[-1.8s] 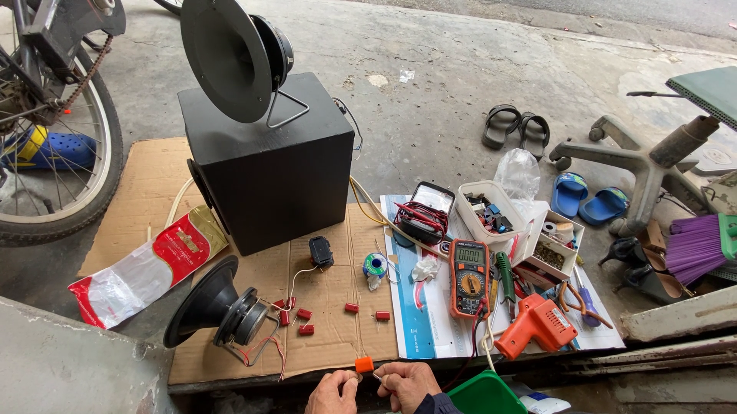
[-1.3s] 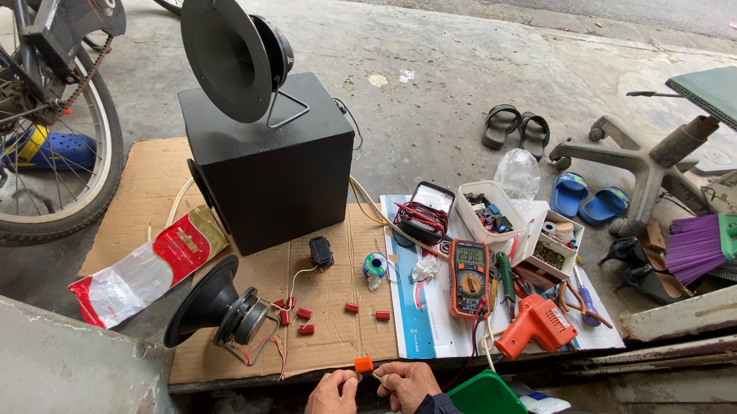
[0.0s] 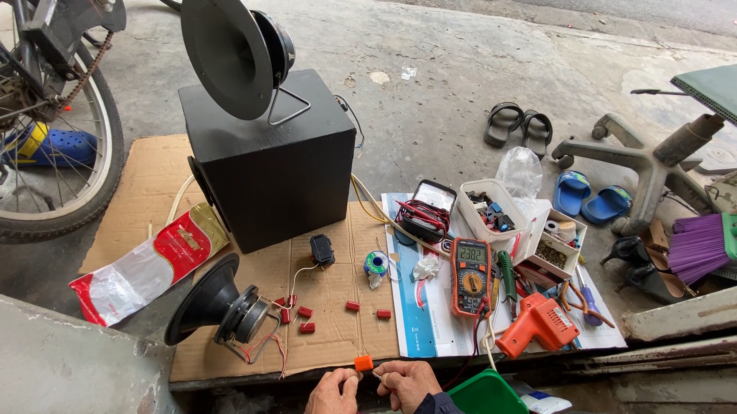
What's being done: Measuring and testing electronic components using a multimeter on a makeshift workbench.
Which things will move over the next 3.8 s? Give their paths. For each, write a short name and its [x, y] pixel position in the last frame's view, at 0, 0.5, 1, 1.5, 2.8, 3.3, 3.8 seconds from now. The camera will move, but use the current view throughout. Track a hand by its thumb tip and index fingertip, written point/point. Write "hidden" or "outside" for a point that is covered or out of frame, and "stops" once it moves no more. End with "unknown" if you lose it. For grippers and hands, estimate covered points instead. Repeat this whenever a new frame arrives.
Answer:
orange capacitor: [364, 363] [361, 364] [363, 363] [358, 339] [363, 329] stops
dark red capacitor: [352, 306] [352, 306] [352, 306] [352, 306] [370, 297] [390, 332] [378, 355]
dark red capacitor: [383, 313] [383, 313] [383, 313] [383, 313] [396, 304] [411, 320] [388, 354]
red multimeter probe: [379, 376] [377, 378] [378, 377] [373, 351] hidden hidden [452, 404]
left hand: [351, 383]/[357, 380] [349, 385]/[356, 381] [352, 384]/[358, 380] [347, 359]/[350, 357] [362, 305]/[363, 301] [390, 348]/[387, 341] [378, 371]/[375, 349]
right hand: [389, 380]/[375, 375] [389, 383]/[373, 374] [390, 381]/[375, 374] [383, 356]/[372, 349] [394, 322]/[399, 317] [403, 340]/[408, 329] [383, 377]/[386, 365]

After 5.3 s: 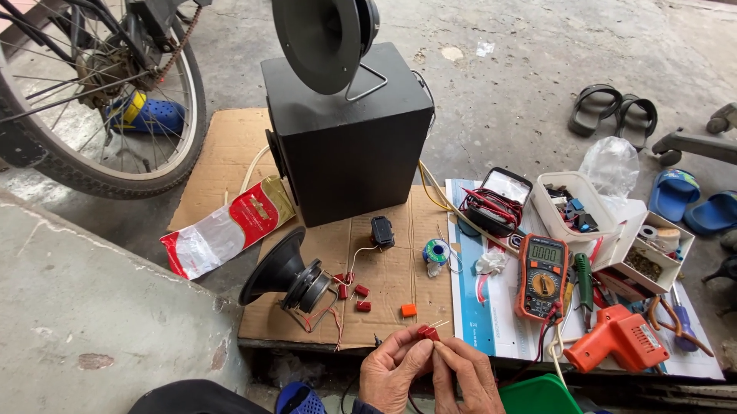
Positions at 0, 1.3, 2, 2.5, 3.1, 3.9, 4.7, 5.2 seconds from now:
dark red capacitor: [424, 332] [426, 334] [428, 337] [431, 339] [427, 339] [427, 342] [432, 344] [449, 364]
dark red capacitor: [432, 334] [430, 336] [436, 342] [439, 345] [434, 343] [434, 347] [438, 351] [458, 373]
left hand: [426, 347]/[424, 328] [428, 346]/[428, 331] [424, 346]/[429, 332] [426, 346]/[437, 336] [414, 338]/[430, 338] [416, 339]/[430, 336] [425, 346]/[434, 339] [450, 371]/[457, 359]
right hand: [432, 360]/[435, 349] [431, 365]/[435, 358] [445, 359]/[439, 348] [444, 367]/[442, 347] [455, 362]/[458, 341] [454, 360]/[447, 348] [469, 353]/[458, 338] [483, 377]/[469, 379]

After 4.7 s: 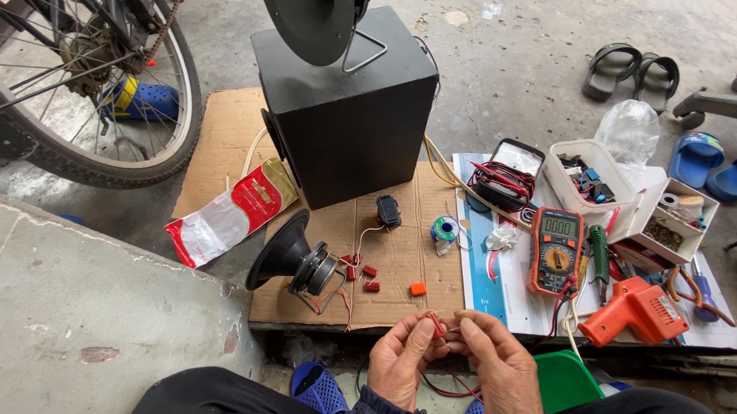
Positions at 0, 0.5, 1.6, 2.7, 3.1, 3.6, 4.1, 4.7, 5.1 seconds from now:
dark red capacitor: [433, 323] [450, 342] [450, 343] [452, 345] [454, 348] [460, 348] [459, 341] [460, 357] [464, 357]
dark red capacitor: [439, 330] [459, 351] [458, 349] [458, 354] [458, 356] [464, 353] [465, 345] [464, 362] [468, 362]
left hand: [426, 325]/[434, 317] [451, 350]/[459, 337] [436, 332]/[459, 337] [438, 337]/[458, 343] [437, 336]/[460, 342] [451, 343]/[458, 336] [469, 355]/[464, 343] [452, 344]/[464, 350] [456, 349]/[465, 345]
right hand: [470, 330]/[459, 315] [485, 354]/[471, 356] [461, 370]/[463, 347] [465, 369]/[468, 362] [473, 364]/[473, 364] [480, 356]/[472, 362] [484, 357]/[481, 365] [477, 378]/[476, 364] [482, 371]/[478, 367]

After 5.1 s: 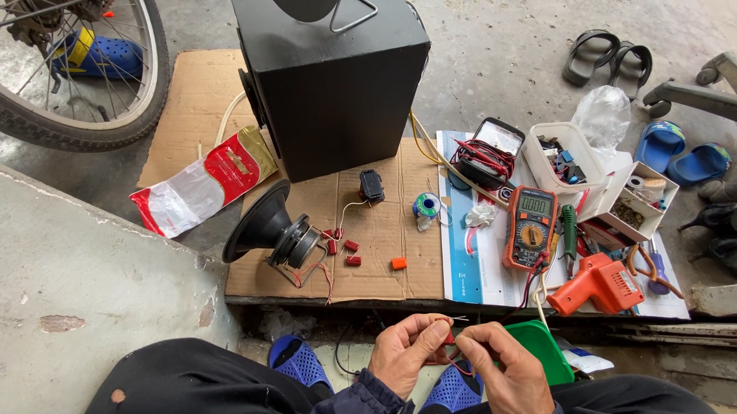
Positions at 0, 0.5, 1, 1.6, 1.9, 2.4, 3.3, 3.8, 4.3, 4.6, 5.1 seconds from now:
dark red capacitor: [447, 336] [460, 338] [446, 336] [450, 336] [448, 332] [448, 327] [460, 338] [457, 336] [465, 340] [467, 344] [477, 366]
dark red capacitor: [450, 340] [464, 344] [451, 341] [454, 341] [453, 338] [452, 341] [465, 348] [463, 349] [468, 353] [465, 352] [472, 374]
left hand: [440, 329]/[448, 324] [467, 355]/[467, 341] [437, 325]/[451, 328] [438, 325]/[456, 331] [439, 326]/[453, 322] [453, 342]/[453, 321] [462, 357]/[466, 330] [457, 353]/[457, 328] [464, 362]/[467, 334] [464, 369]/[467, 338] [473, 392]/[475, 361]
right hand: [463, 349]/[459, 346] [477, 346]/[474, 359] [464, 361]/[462, 347] [463, 359]/[466, 347] [465, 351]/[463, 348] [489, 350]/[482, 331] [494, 353]/[482, 339] [493, 352]/[481, 341] [506, 350]/[486, 336] [495, 361]/[483, 352] [497, 369]/[487, 372]

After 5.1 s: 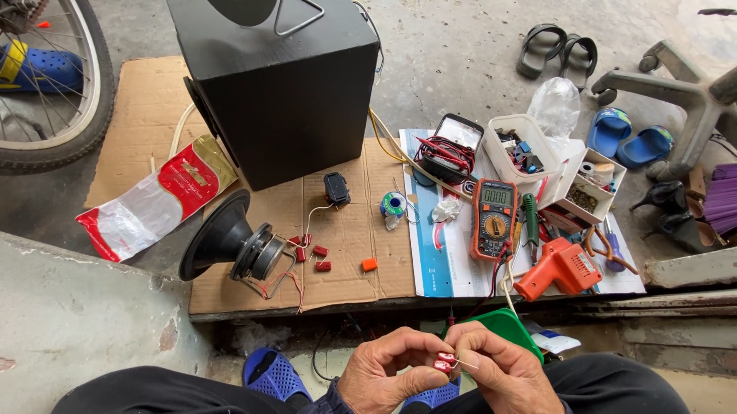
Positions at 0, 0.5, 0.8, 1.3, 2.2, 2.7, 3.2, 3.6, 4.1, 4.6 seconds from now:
dark red capacitor: [447, 358] [454, 372] [455, 373] [452, 363] [442, 341] [450, 350] [452, 352] [449, 349] [444, 340] [456, 356]
dark red capacitor: [442, 366] [450, 380] [452, 383] [449, 372] [441, 348] [448, 359] [448, 362] [447, 357] [443, 347] [452, 365]
left hand: [442, 384]/[443, 353] [448, 397]/[453, 370] [450, 400]/[456, 372] [447, 389]/[453, 361] [442, 364]/[443, 343] [447, 374]/[449, 345] [451, 377]/[450, 348] [449, 373]/[449, 348] [443, 365]/[444, 343] [454, 379]/[458, 352]
right hand: [467, 358]/[458, 362] [468, 367]/[468, 375] [470, 366]/[454, 366] [476, 374]/[463, 360] [457, 360]/[455, 349] [470, 353]/[463, 353] [471, 361]/[464, 357] [469, 368]/[465, 358] [466, 367]/[465, 346] [483, 350]/[465, 350]

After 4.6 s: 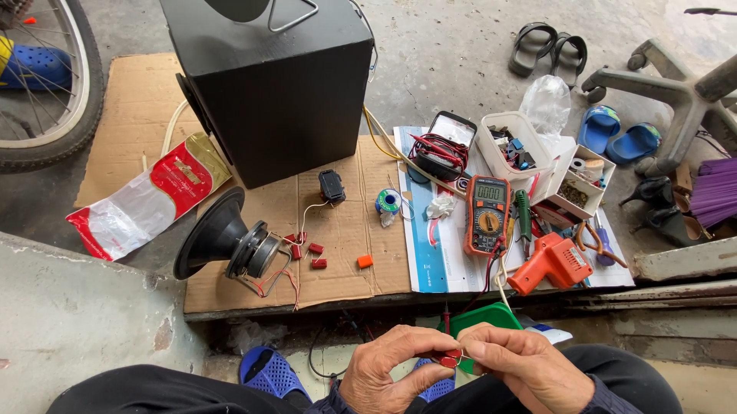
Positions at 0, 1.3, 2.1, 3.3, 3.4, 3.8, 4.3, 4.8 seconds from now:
dark red capacitor: [451, 353] [442, 337] [438, 334] [413, 325] [414, 322] [415, 320] [420, 323] [430, 334]
dark red capacitor: [448, 362] [439, 345] [437, 342] [410, 335] [412, 331] [426, 330] [430, 333] [430, 344]
left hand: [450, 376]/[453, 350] [442, 360]/[442, 338] [441, 356]/[437, 332] [400, 324]/[407, 316] [400, 323]/[405, 314] [415, 338]/[415, 313] [421, 341]/[418, 318] [435, 361]/[427, 334]
right hand: [478, 347]/[460, 347] [459, 354]/[459, 347] [453, 352]/[452, 339] [478, 334]/[471, 322] [461, 338]/[450, 327] [445, 343]/[438, 324] [448, 341]/[444, 335] [451, 337]/[442, 343]

